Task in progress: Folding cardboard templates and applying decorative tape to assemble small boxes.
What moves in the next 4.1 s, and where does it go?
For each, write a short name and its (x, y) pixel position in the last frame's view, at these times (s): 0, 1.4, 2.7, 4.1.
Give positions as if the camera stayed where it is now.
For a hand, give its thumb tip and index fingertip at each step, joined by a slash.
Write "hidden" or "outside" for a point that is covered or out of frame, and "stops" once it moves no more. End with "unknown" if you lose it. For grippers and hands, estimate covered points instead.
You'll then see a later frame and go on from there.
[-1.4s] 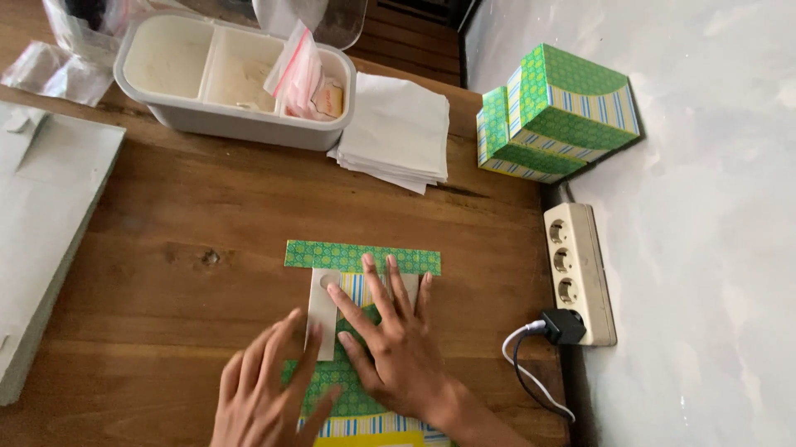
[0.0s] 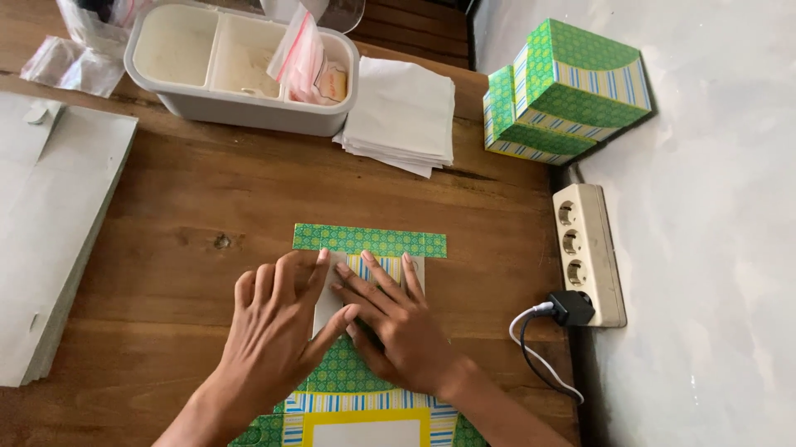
left hand: (353, 314)/(325, 252) (361, 315)/(329, 253) (347, 344)/(320, 286) (353, 399)/(313, 337)

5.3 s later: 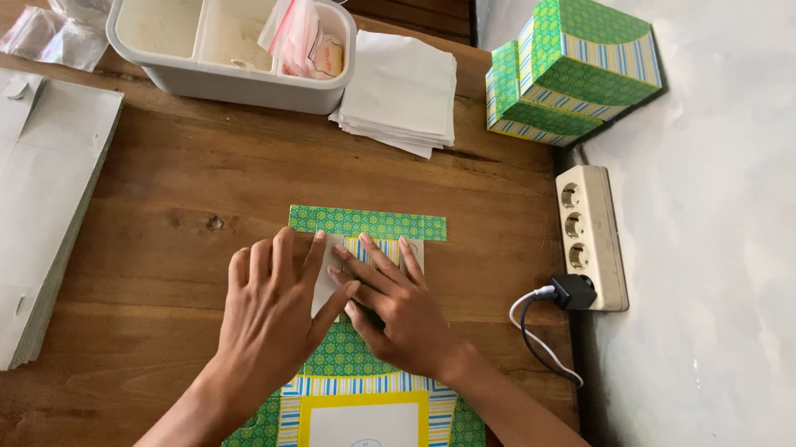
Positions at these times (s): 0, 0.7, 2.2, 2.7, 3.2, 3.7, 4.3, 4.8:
green patterned cardboard box template: (364, 366) (364, 366) (308, 321) (283, 320) (299, 314) (294, 295) (340, 302) (347, 297)
left hand: (353, 285)/(320, 234) (340, 347)/(291, 307) outside outside outside (383, 401)/(392, 395) (333, 260)/(287, 194) (300, 248)/(255, 181)
right hand: (348, 303)/(328, 270) (370, 289)/(361, 244) (439, 265)/(419, 264) (389, 335)/(372, 311) (412, 302)/(401, 290) (420, 301)/(424, 299) (427, 297)/(426, 260) (426, 308)/(433, 280)

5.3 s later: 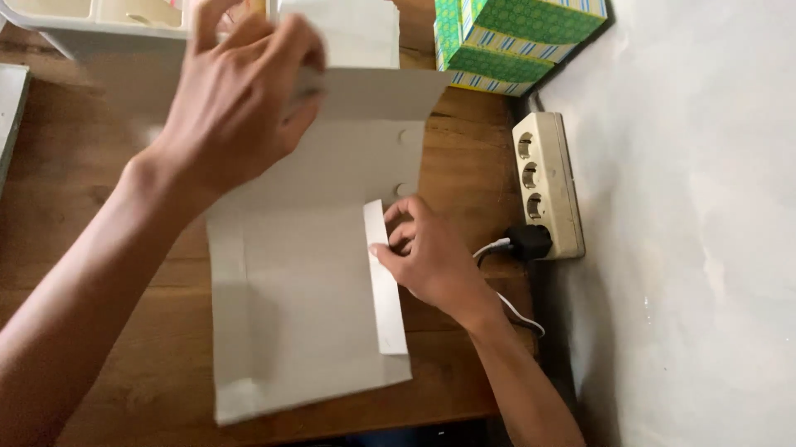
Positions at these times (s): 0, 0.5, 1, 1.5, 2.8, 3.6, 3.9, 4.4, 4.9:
green patterned cardboard box template: (305, 223) (299, 223) (291, 217) stops
left hand: (316, 95)/(308, 65) (345, 252)/(351, 183) (334, 254)/(341, 181) (317, 264)/(330, 223) (328, 252)/(326, 242) stops
right hand: (374, 247)/(388, 226) (370, 222)/(360, 221) (358, 214)/(349, 193) (347, 204)/(341, 161) (341, 262)/(343, 160) (346, 210)/(343, 162) (341, 233)/(343, 160) (343, 257)/(344, 161) (346, 205)/(343, 163)

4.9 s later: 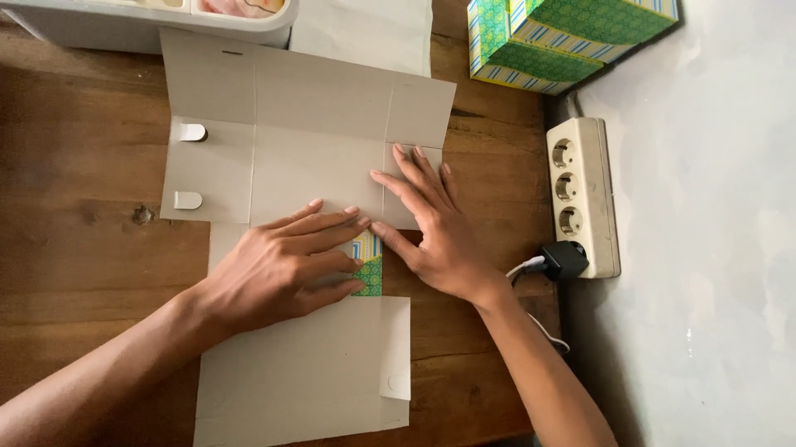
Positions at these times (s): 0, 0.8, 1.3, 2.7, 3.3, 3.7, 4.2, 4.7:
green patterned cardboard box template: (313, 238) (314, 242) (309, 246) (326, 252) stops
left hand: (360, 281)/(355, 269) (357, 285)/(357, 270) (263, 312)/(196, 229) (296, 306)/(266, 229) (307, 357)/(266, 287) (305, 316)/(275, 241) (310, 300)/(274, 227) (309, 341)/(265, 265)
right hand: (376, 226)/(371, 176) (367, 293)/(372, 174) (372, 258)/(371, 185) (305, 345)/(283, 275) (304, 342)/(287, 273) (302, 344)/(285, 275) stops

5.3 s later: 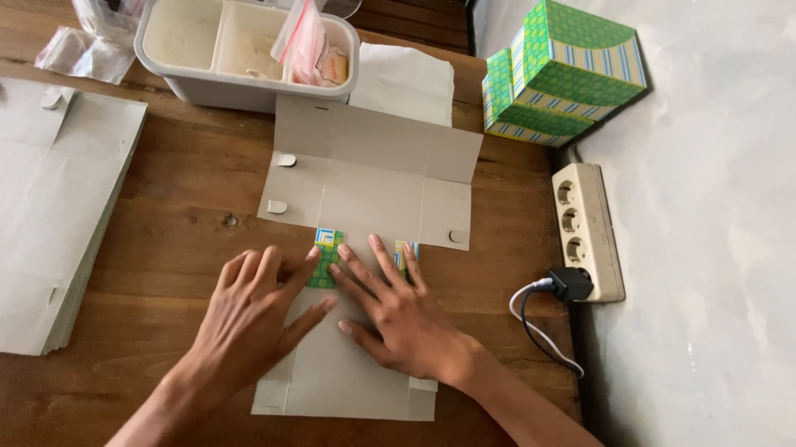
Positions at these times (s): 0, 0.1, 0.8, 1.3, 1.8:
green patterned cardboard box template: (364, 252) (364, 252) (360, 257) (363, 317) (369, 274)
left hand: (333, 304)/(318, 248) (331, 289)/(320, 244) (299, 272)/(315, 227) (289, 296)/(288, 293) (278, 312)/(299, 296)
right hand: (338, 327)/(331, 267) (339, 327)/(330, 269) (428, 280)/(394, 267) (465, 286)/(461, 296) (488, 293)/(504, 283)

